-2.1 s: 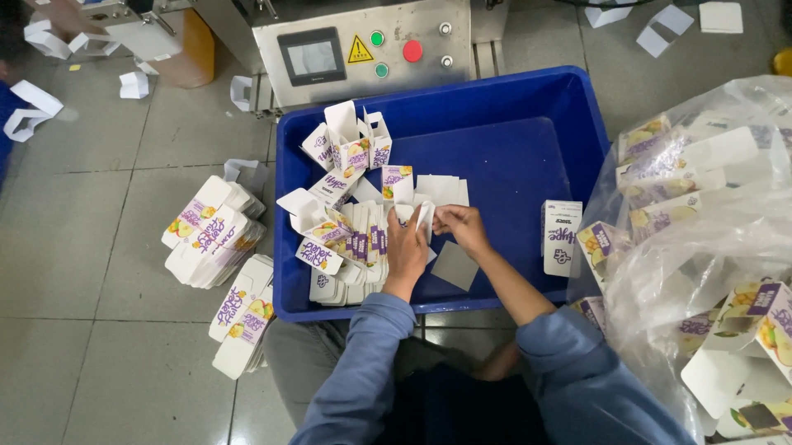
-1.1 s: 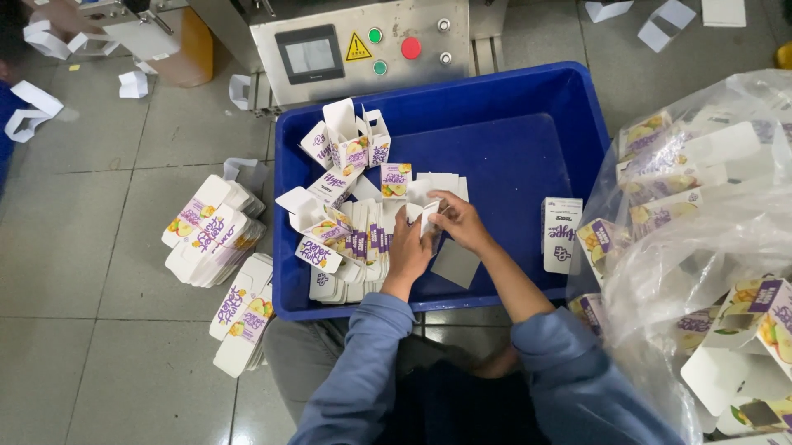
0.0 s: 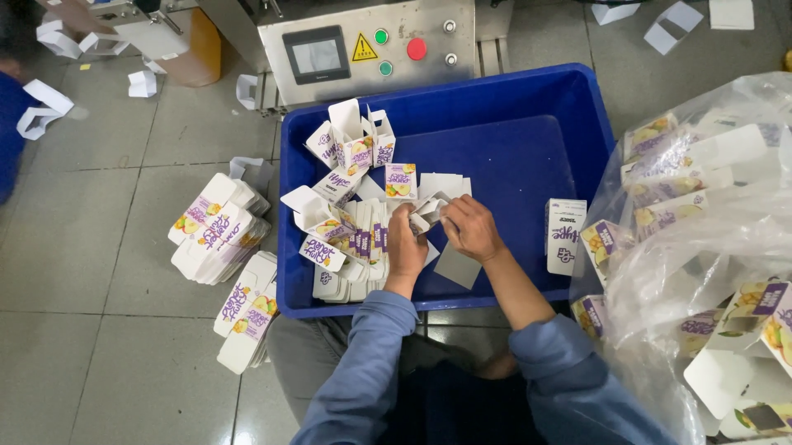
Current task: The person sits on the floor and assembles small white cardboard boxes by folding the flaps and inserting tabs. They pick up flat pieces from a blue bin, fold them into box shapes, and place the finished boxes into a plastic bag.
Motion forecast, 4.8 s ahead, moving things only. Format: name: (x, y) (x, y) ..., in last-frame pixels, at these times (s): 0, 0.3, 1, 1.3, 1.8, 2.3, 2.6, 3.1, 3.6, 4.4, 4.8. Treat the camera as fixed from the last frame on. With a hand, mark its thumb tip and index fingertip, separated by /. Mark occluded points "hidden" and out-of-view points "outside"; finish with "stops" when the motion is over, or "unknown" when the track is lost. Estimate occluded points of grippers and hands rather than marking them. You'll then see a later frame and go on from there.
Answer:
white and purple fruit-print box: (424, 215) (426, 213) (422, 213) (428, 210) (413, 217) (446, 217) (504, 145) (518, 143) stops
white and purple fruit-print box: (566, 236) (566, 236) (566, 236) (566, 236) (566, 236) (566, 236) (566, 236) (573, 221) (499, 198) (382, 212) (378, 210)
left hand: (422, 230)/(411, 205) (419, 228)/(413, 208) (418, 222)/(411, 212) (423, 221)/(416, 217) (423, 219)/(403, 217) (453, 240)/(430, 208) (429, 219)/(429, 211) (440, 225)/(428, 245) (441, 237)/(429, 206) (426, 218)/(381, 204) (409, 215)/(359, 207)
right hand: (438, 215)/(443, 219) (435, 225)/(425, 217) (436, 216)/(428, 205) (440, 216)/(440, 215) (421, 225)/(410, 220) (462, 230)/(449, 201) (498, 166)/(541, 159) (538, 238)/(563, 192) (504, 172)/(544, 167) (465, 199)/(471, 188) (445, 210)/(452, 173)

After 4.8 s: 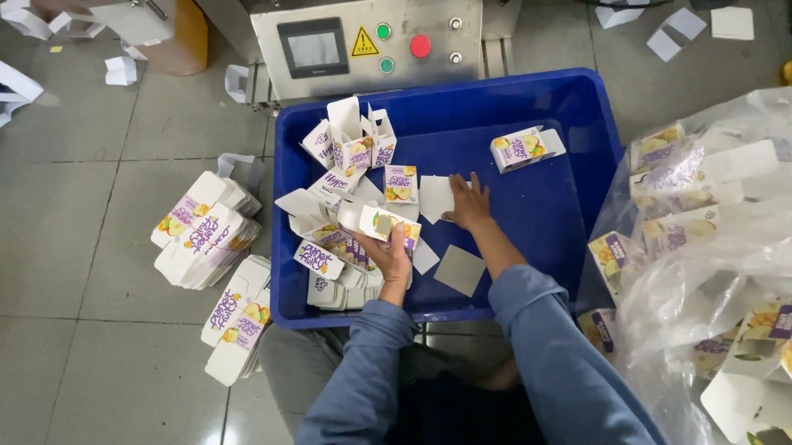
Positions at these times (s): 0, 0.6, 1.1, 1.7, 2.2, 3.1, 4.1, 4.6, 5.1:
white and purple fruit-print box: (384, 225) (397, 207) (371, 220) (376, 211) (377, 207) (386, 207) (411, 224) stops
white insert card: (438, 197) (458, 184) (458, 199) (437, 195) (432, 193) (435, 200) (407, 235) hidden hidden
left hand: (410, 223)/(357, 214) (412, 213)/(381, 210) (396, 215)/(357, 219) (401, 216)/(367, 218) (401, 215)/(369, 217) (413, 220)/(377, 214) (419, 236)/(396, 216) (421, 235)/(394, 219) (425, 232)/(401, 220)
right hand: (443, 215)/(451, 177) (477, 186)/(476, 173) (465, 189)/(455, 190) (442, 208)/(440, 209) (443, 209)/(443, 183) (452, 215)/(442, 202) (428, 242)/(409, 217) (427, 226)/(420, 228) (420, 220)/(419, 221)

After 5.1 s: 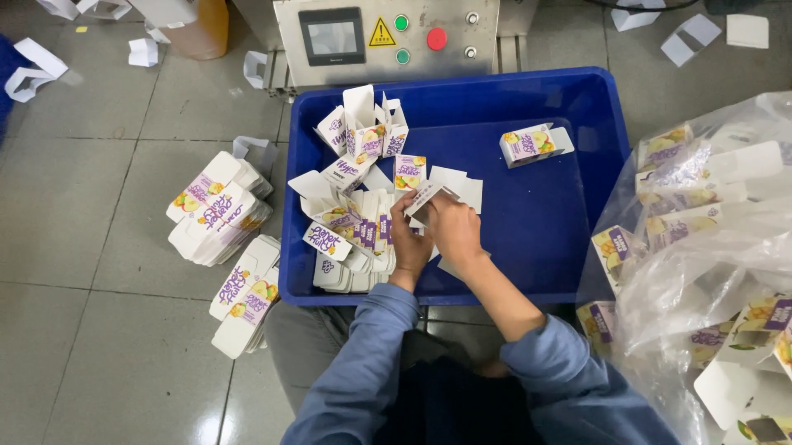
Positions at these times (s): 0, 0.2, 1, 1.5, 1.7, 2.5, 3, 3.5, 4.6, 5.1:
white and purple fruit-print box: (424, 203) (425, 205) (572, 192) stops
white and purple fruit-print box: (410, 172) (410, 172) (410, 172) (410, 172) (410, 172) (420, 171) (459, 193) (487, 243) outside hidden
white and purple fruit-print box: (327, 241) (327, 241) (327, 241) (327, 241) (327, 241) (327, 241) (335, 232) (464, 283) hidden hidden
left hand: (436, 216)/(413, 203) (433, 217)/(411, 202) (443, 227)/(440, 223) (450, 253)/(451, 244) (412, 299)/(440, 275) (347, 278)/(329, 258) (351, 249)/(360, 233) (457, 303)/(462, 258) (342, 230)/(309, 195) (345, 234)/(337, 223)
right hand: (431, 205)/(431, 206) (423, 205)/(423, 206) (483, 213)/(487, 215) (433, 302)/(430, 249) (456, 272)/(448, 240) (424, 205)/(426, 192) (486, 217)/(475, 206) (503, 331)/(507, 261) outside (492, 207)/(494, 193)

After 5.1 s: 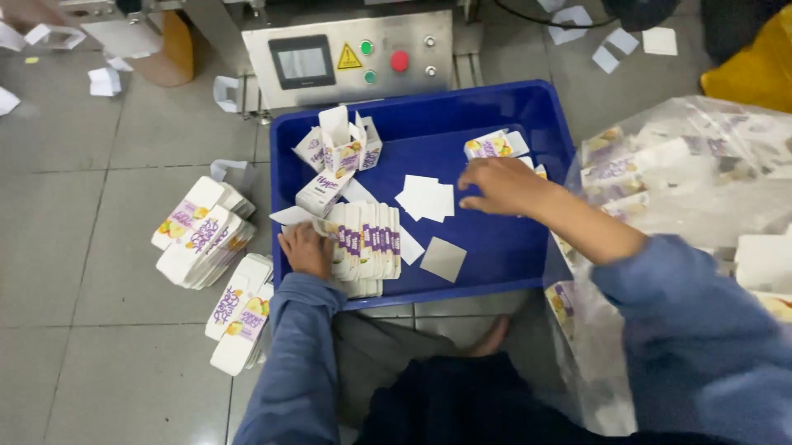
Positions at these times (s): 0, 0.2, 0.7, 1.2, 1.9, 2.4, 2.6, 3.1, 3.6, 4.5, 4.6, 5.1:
white and purple fruit-print box: (307, 224) (314, 227) (314, 229) (317, 222) (389, 226) (778, 282) (779, 280) (751, 278) hidden hidden hidden hidden
white and purple fruit-print box: (342, 146) (342, 146) (342, 146) (333, 148) outside outside outside outside hidden hidden hidden hidden
white and purple fruit-print box: (369, 143) (369, 143) (369, 143) (369, 164) outside outside outside hidden hidden hidden hidden hidden
large clear plastic bag of boxes: (681, 253) (681, 253) (681, 253) (681, 253) (681, 253) (681, 253) (681, 253) outside outside (601, 300) stops
left hand: (329, 242)/(320, 232) (334, 247)/(324, 238) (330, 246)/(328, 244) (332, 245)/(328, 241) (393, 235)/(386, 230) (735, 344)/(787, 338) (786, 358)/outside (639, 244)/(625, 206) (718, 228)/(749, 172) (345, 272)/(337, 261) (343, 268)/(333, 254) (335, 212)/(308, 190)
right hand: (465, 203)/(465, 190) (381, 157)/(386, 138) (365, 124)/(352, 100) (364, 131)/(362, 127) outside outside outside outside unknown

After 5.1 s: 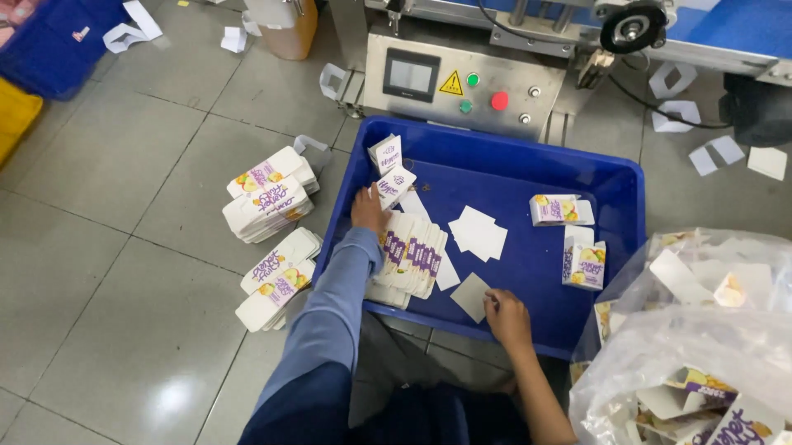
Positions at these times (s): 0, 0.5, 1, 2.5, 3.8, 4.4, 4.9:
white and purple Hype box: (392, 187) (384, 223) (408, 272) (450, 284) (464, 271) (454, 296) outside
white and purple Hype box: (386, 155) (386, 155) (386, 155) (386, 155) (467, 263) (459, 284) (663, 416)
left hand: (389, 213)/(373, 185) (359, 230)/(374, 220) (391, 265)/(409, 255) (415, 279)/(423, 259) (450, 255)/(455, 249) (458, 323)/(472, 318) (444, 368)/(442, 326)
right hand: (486, 301)/(485, 294) (486, 302)/(483, 294) (460, 293)/(458, 278) (446, 296)/(454, 290) (458, 295)/(462, 274) (477, 341)/(516, 295) outside/(660, 412)

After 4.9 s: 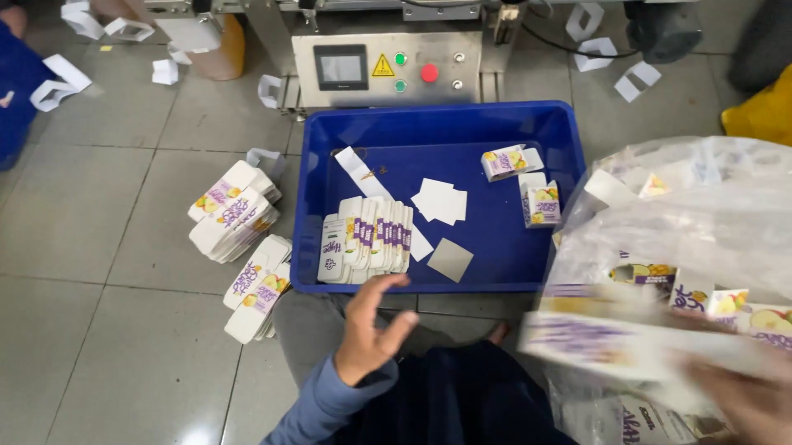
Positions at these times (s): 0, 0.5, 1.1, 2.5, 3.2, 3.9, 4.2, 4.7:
white and purple fruit-print box: (509, 162) (509, 162) (509, 162) (509, 162) (509, 162) (509, 162) (512, 159) (501, 220)
white and purple fruit-print box: (540, 201) (540, 201) (541, 200) (531, 204) (530, 204) (398, 230) (399, 224) (397, 218)
left hand: (414, 312)/(406, 278) (359, 261)/(357, 253) (357, 250)/(354, 241) (389, 252)/(385, 246) (389, 253)/(385, 247) (407, 225)/(392, 215) (399, 223)/(379, 213) (391, 217)/(375, 207)

